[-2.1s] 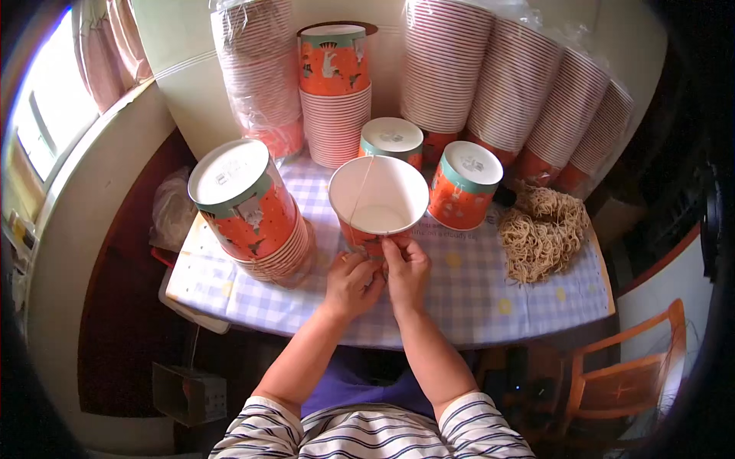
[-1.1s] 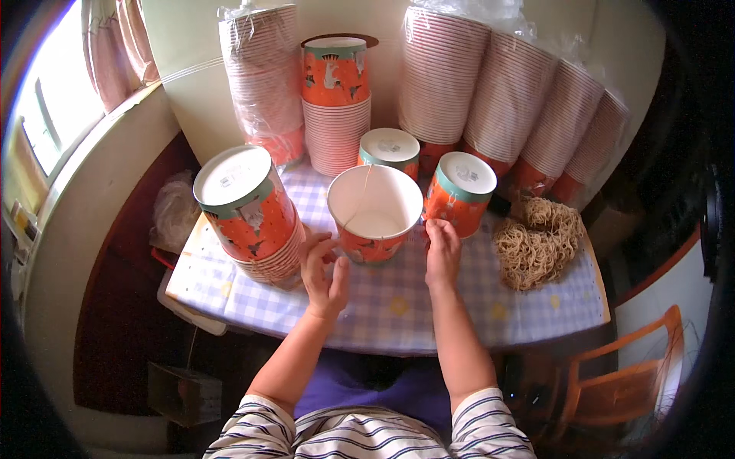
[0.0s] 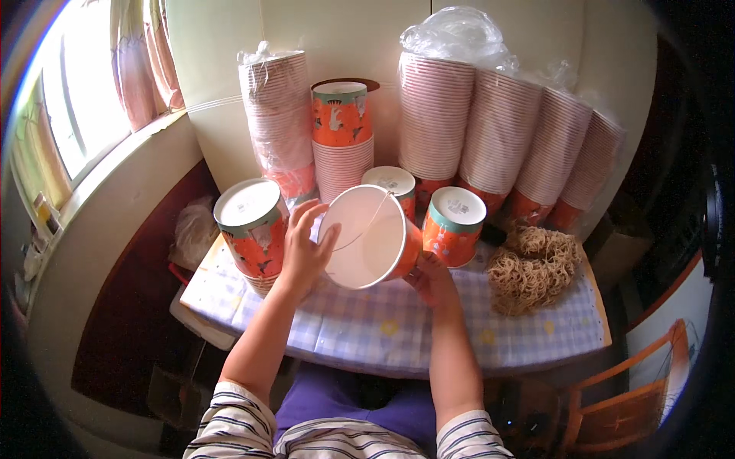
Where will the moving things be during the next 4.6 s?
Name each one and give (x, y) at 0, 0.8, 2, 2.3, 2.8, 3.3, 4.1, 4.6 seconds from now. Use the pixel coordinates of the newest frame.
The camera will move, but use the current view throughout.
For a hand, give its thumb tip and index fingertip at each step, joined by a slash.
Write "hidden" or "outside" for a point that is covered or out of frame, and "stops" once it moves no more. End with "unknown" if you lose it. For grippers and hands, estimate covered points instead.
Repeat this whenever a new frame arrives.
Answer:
orange paper bucket with teal band: (371, 236) (365, 221) (360, 243) (363, 239) stops
left hand: (337, 227)/(325, 204) (368, 284)/(365, 276) (390, 270)/(390, 259) (390, 266)/(388, 261) (392, 261)/(384, 259) (385, 262)/(383, 254) (394, 259)/(399, 243) (395, 261)/(402, 245)
right hand: (420, 254)/(413, 251) (394, 262)/(395, 260) (389, 265)/(388, 264) (387, 268)/(385, 268) (386, 270)/(382, 268) (396, 264)/(391, 264) (392, 264)/(388, 267) (389, 264)/(386, 268)

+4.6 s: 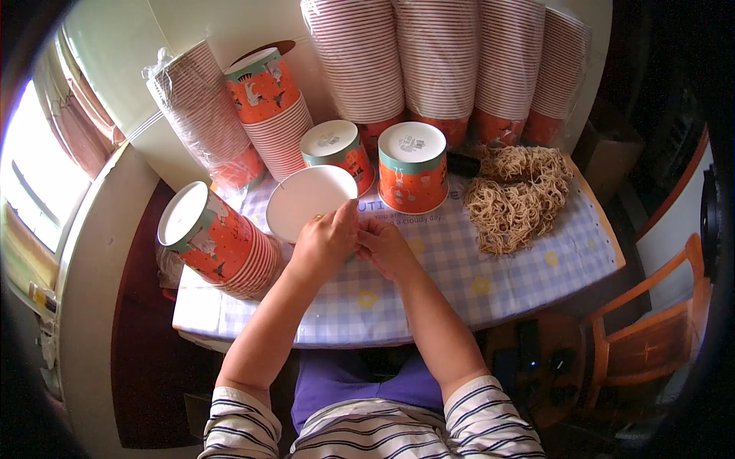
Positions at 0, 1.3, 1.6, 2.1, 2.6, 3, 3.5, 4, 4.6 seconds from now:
orange paper bucket with teal band: (312, 208) (313, 206) (313, 213) (331, 212) (357, 210) (347, 210) stops
left hand: (352, 226)/(354, 206) (339, 226)/(331, 206) (278, 240)/(270, 224) (290, 249)/(280, 236) (350, 248)/(335, 239) (339, 248)/(341, 246) (347, 249)/(348, 247) stops
right hand: (350, 229)/(350, 234) (355, 228)/(354, 225) (356, 220)/(363, 208) (349, 235)/(347, 229) (383, 234)/(371, 219) (359, 240)/(356, 235) (339, 245)/(334, 232) (338, 241)/(339, 238) (340, 241)/(342, 240)

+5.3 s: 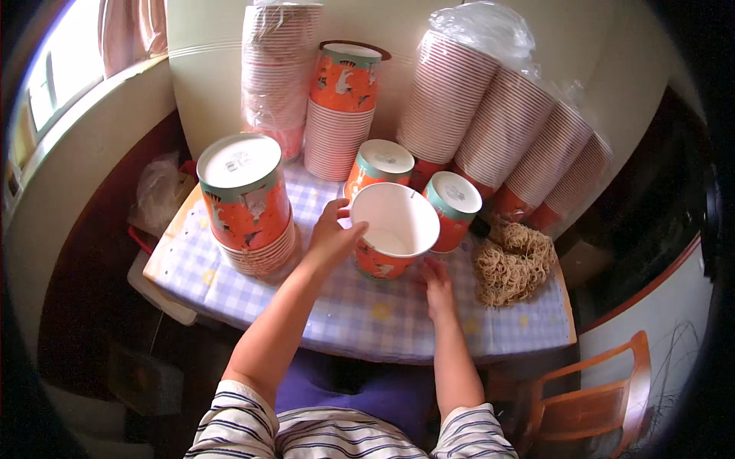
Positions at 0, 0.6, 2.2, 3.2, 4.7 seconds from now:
orange paper bucket with teal band: (392, 229) (376, 228) (250, 182) (252, 185) (258, 188)
left hand: (361, 222)/(349, 204) (329, 226)/(332, 204) (233, 243)/(217, 225) stops
right hand: (424, 264)/(425, 258) (415, 272)/(414, 268) (297, 142)/(298, 144) (302, 152)/(301, 154) (309, 164)/(300, 155)

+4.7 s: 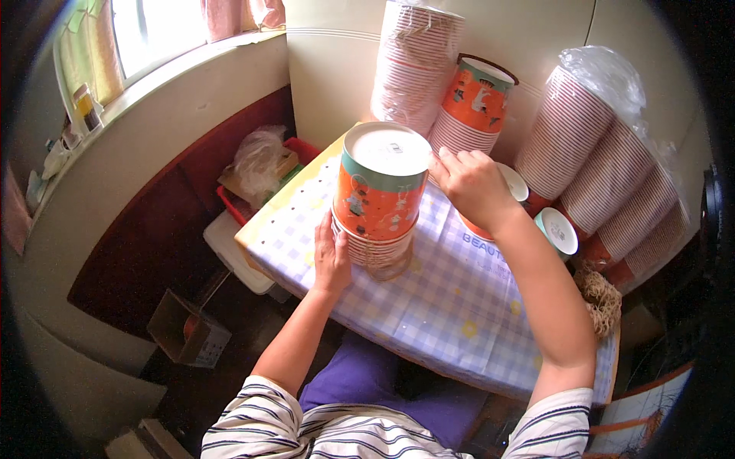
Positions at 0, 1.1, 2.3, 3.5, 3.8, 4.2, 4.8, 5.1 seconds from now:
orange paper bucket with teal band: (496, 204) (496, 204) (509, 216) (493, 281) (506, 279) stops
strand of tan twine: hidden hidden hidden hidden hidden hidden (611, 273) (639, 248)
left hand: (344, 232)/(329, 210) (487, 258)/(488, 252) (446, 221)/(449, 213) (478, 240)/(485, 237) (488, 238)/(492, 236) (455, 216)/(462, 222) (462, 223)/(466, 227) (460, 224)/(464, 228)
right hand: (446, 175)/(439, 164) (492, 273)/(492, 269) (546, 251)/(540, 247) (526, 273)/(515, 278) (551, 289)/(553, 288) (551, 297)/(552, 297) (634, 252)/(626, 257) (671, 219)/(664, 219)

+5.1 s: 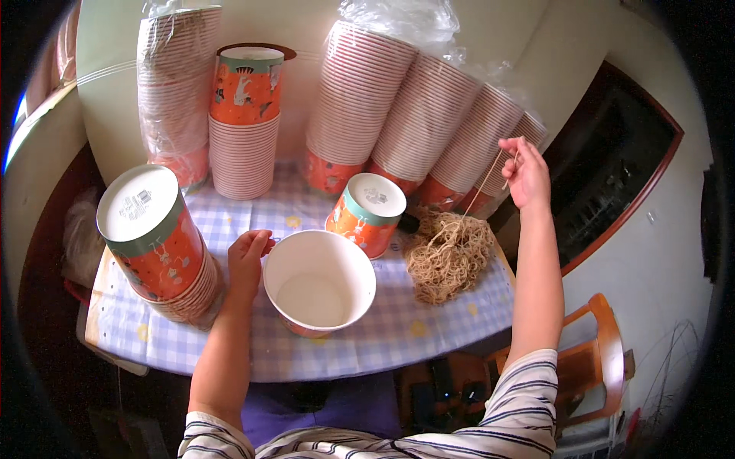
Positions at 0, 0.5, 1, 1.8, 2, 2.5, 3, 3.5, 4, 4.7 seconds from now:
strand of tan twine: (487, 179) (474, 171) (327, 219) (312, 238) (308, 248) stops
left hand: (262, 233)/(269, 234) (260, 232)/(265, 232) (293, 256)/(293, 242) (310, 251)/(310, 248) (309, 258)/(308, 254) (301, 257)/(303, 255) (305, 257)/(306, 255) (299, 258)/(297, 254) stops
right hand: (522, 137)/(511, 140) (515, 115)/(494, 110) (345, 180)/(331, 183) (346, 224)/(354, 208) (315, 272)/(295, 217) (315, 256)/(310, 247) (319, 254)/(316, 247) (313, 253)/(315, 247) (314, 252)/(318, 248) (319, 257)/(318, 251)

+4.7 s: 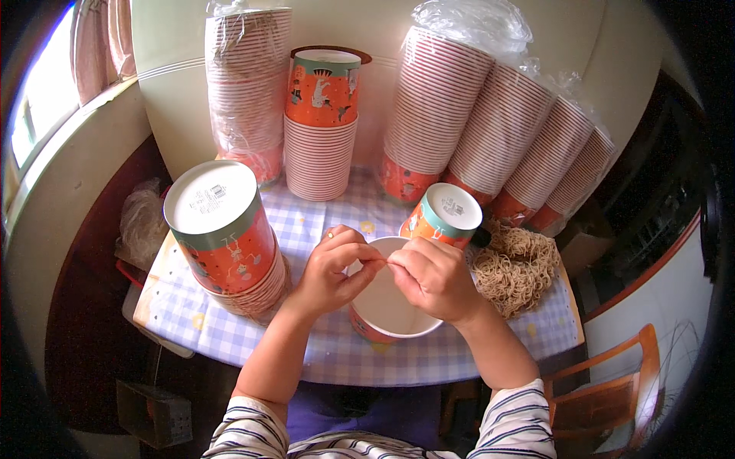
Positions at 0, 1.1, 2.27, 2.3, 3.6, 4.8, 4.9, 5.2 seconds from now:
orange paper bucket with teal band: (393, 298) (395, 295) (393, 295) (393, 295) (398, 281) stops
strand of tan twine: (387, 262) (364, 261) (361, 263) (361, 262) (352, 269) (363, 301) stops
left hand: (377, 266)/(377, 259) (349, 262)/(353, 257) (349, 267)/(355, 259) (349, 266)/(354, 259) (338, 265)/(341, 271) (343, 307)/(349, 308) (344, 305)/(348, 307) (347, 305)/(364, 304)
right hand: (399, 266)/(399, 260) (369, 263)/(371, 261) (367, 261)/(366, 261) (367, 261)/(366, 261) (375, 312)/(381, 279) (360, 328)/(360, 322) (354, 335)/(350, 329) (359, 346)/(355, 342)

